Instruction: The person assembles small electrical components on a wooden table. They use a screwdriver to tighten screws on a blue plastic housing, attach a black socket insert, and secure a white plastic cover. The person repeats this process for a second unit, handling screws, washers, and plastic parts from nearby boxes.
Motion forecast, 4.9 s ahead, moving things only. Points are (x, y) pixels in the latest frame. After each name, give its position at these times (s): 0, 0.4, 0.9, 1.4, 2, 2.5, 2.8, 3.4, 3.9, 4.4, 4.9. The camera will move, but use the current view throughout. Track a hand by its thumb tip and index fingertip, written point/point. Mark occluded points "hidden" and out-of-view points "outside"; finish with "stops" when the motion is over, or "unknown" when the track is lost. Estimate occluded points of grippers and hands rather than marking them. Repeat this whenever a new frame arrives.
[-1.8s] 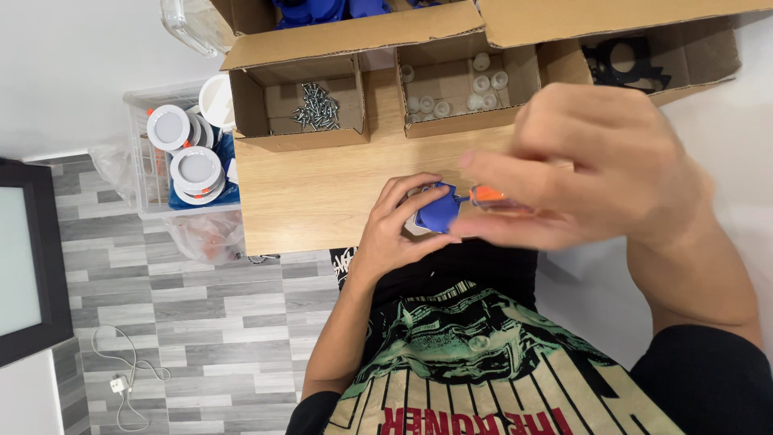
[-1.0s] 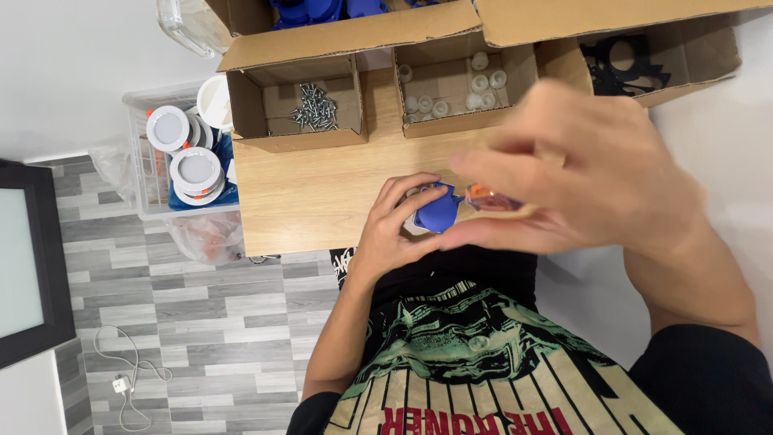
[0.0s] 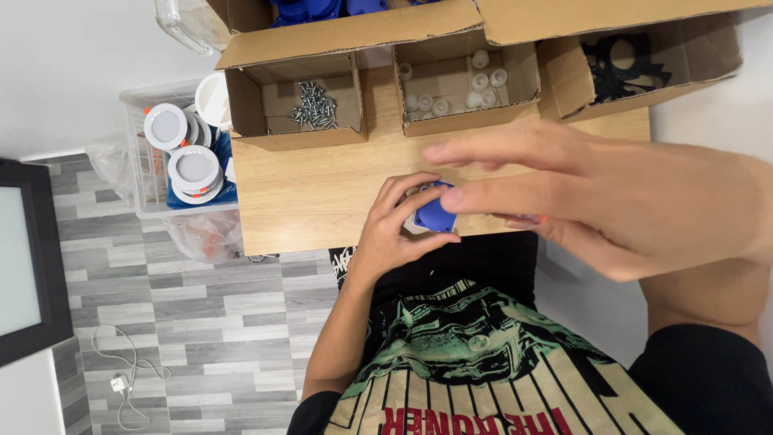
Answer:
orange-handled screwdriver: (513, 219) (488, 203) (472, 176) (398, 79) (371, 89) (523, 134) (539, 179) (539, 196) (536, 206) (544, 208) (627, 216)
small silver screw: hidden hidden hidden hidden hidden (351, 131) (378, 182) (381, 205) (376, 214) (387, 225) (479, 235)
left hand: (461, 239)/(446, 189) (462, 241)/(440, 190) (462, 214)/(422, 182) (463, 215)/(423, 184) (462, 215)/(422, 182) (409, 215)/(383, 178) (381, 202)/(365, 176) (384, 211)/(379, 203) (381, 215)/(375, 212) (386, 225)/(384, 225) (433, 232)/(432, 199)
right hand: (537, 202)/(453, 200) (489, 214)/(472, 183) (462, 183)/(478, 134) (412, 93)/(431, 66) (381, 96)/(386, 76) (560, 154)/(619, 125) (588, 188)/(632, 167) (588, 206)/(628, 185) (582, 215)/(629, 192) (592, 217)/(641, 195) (663, 227)/(656, 179)

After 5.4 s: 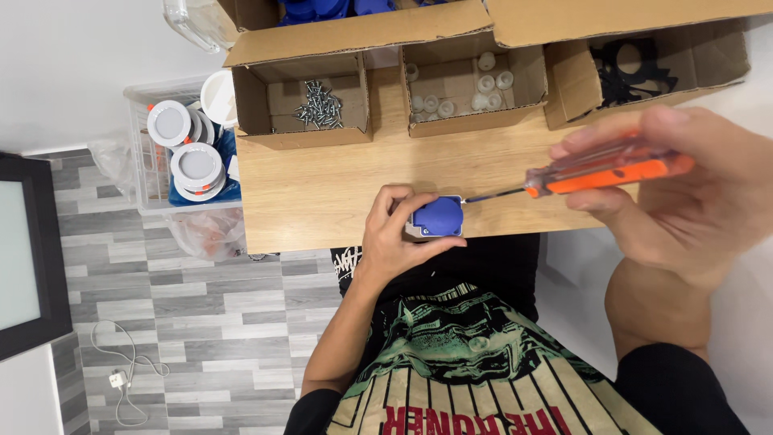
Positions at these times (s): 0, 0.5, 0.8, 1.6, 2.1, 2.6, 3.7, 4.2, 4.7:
orange-handled screwdriver: (574, 175) (527, 171) (538, 166) (527, 186) (507, 206) (498, 193) (506, 208) (493, 179) (496, 189)
right hand: (575, 193)/(658, 120) (532, 181)/(565, 107) (486, 179)/(535, 114) (461, 215)/(540, 173) (523, 218)/(474, 175) (431, 208)/(483, 151) (529, 203)/(465, 178) (444, 180)/(467, 147) (503, 203)/(471, 165)

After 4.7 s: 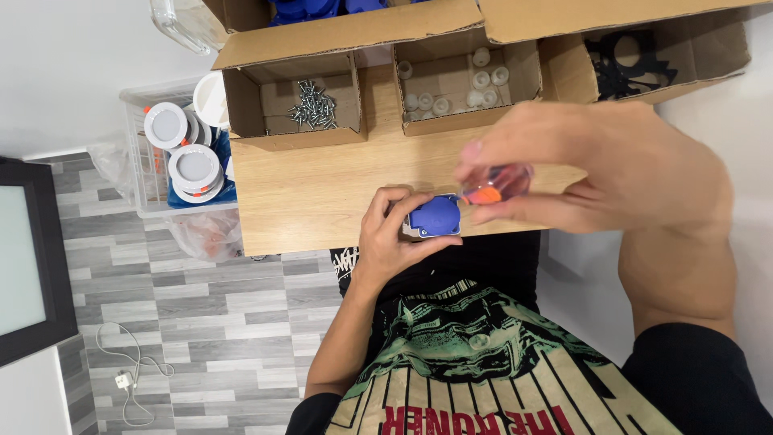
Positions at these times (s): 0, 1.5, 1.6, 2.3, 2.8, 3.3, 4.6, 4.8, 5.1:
orange-handled screwdriver: (488, 188) (486, 196) (486, 201) (472, 180) (487, 177) (494, 186) (366, 94) (392, 92) (490, 141)
blue and white socket housing: (432, 217) (431, 218) (432, 217) (433, 221) (433, 218) (435, 217) (437, 197) stops
small silver screw: hidden hidden hidden hidden hidden hidden hidden (296, 95) (331, 114)
left hand: (460, 244)/(427, 194) (454, 238)/(427, 196) (459, 244)/(427, 195) (459, 244)/(425, 195) (460, 243)/(427, 196) (461, 236)/(424, 199) (448, 217)/(419, 179) (448, 220)/(417, 180) (420, 221)/(391, 183)
right hand: (496, 203)/(463, 165) (451, 244)/(465, 165) (498, 217)/(447, 186) (441, 199)/(451, 135) (476, 200)/(473, 150) (449, 175)/(509, 151) (365, 97)/(382, 83) (398, 97)/(422, 82) (516, 147)/(571, 138)

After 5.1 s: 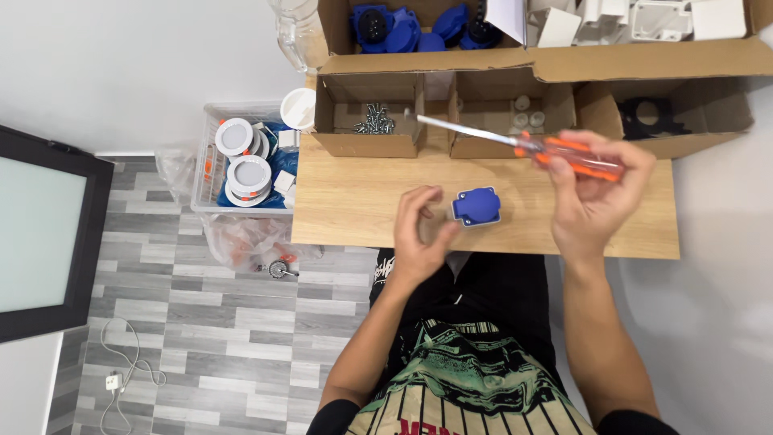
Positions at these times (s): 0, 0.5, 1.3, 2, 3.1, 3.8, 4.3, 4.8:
orange-handled screwdriver: (531, 146) (550, 267) (551, 270) (563, 259) (655, 180) (611, 167) (600, 160) (594, 169)
small silver screw: (408, 114) (433, 237) (438, 255) (444, 236) (523, 197) (518, 191) (525, 182) (518, 195)
left hand: (458, 222)/(437, 187) (436, 244)/(433, 213) (441, 252)/(445, 243) (441, 237)/(444, 229) (490, 230)/(497, 201) (498, 232)/(493, 203) (495, 234)/(496, 202) (494, 237)/(495, 206)
right hand: (553, 152)/(598, 148) (587, 278)/(614, 271) (587, 275)/(610, 267) (597, 273)/(628, 262) (664, 193)/(766, 136) (551, 184)/(645, 112) (615, 179)/(616, 96) (530, 201)/(598, 140)

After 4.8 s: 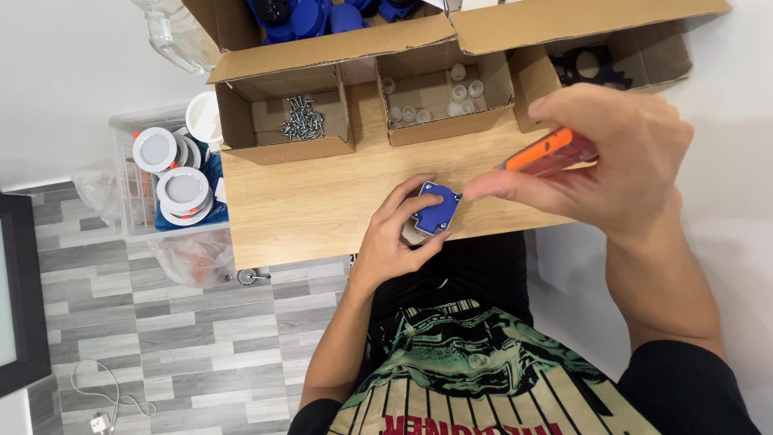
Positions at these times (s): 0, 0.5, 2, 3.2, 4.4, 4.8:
orange-handled screwdriver: (534, 158) (522, 149) (524, 153) (523, 154) (520, 180) (516, 167)
right hand: (471, 203)/(534, 124) (502, 165)/(527, 81) (525, 175)/(533, 97) (472, 187)/(522, 95) (541, 193)/(504, 144) (456, 209)/(513, 142)

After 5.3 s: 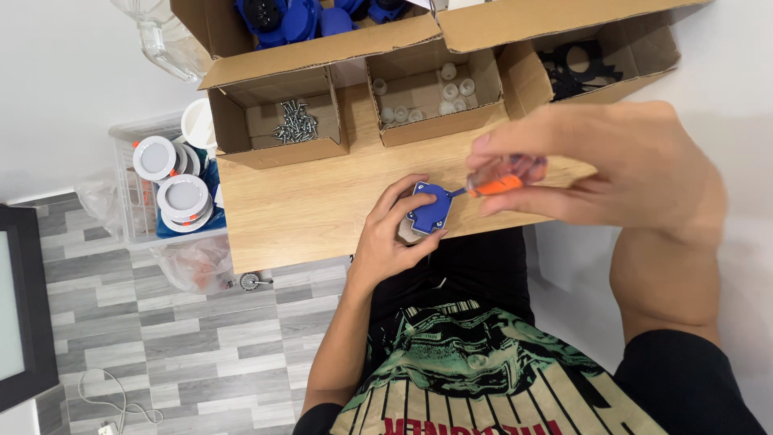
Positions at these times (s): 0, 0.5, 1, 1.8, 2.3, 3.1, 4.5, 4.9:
orange-handled screwdriver: (495, 179) (488, 166) (487, 170) (505, 146) (495, 153) (507, 167) stops
blue and white socket housing: (428, 210) (427, 209) (429, 208) (432, 207) (433, 210) (436, 199) (441, 192) (442, 188)
left hand: (443, 230)/(434, 200) (443, 229)/(434, 199) (446, 231)/(439, 202) (454, 230)/(444, 197) (450, 230)/(437, 189) (436, 223)/(430, 184) (443, 222)/(422, 165) (444, 216)/(429, 175)
right hand: (491, 197)/(483, 152) (497, 175)/(479, 133) (464, 197)/(485, 143) (468, 173)/(468, 150) (492, 173)/(500, 142) (480, 183)/(482, 158) (458, 221)/(458, 165) (457, 216)/(456, 152)

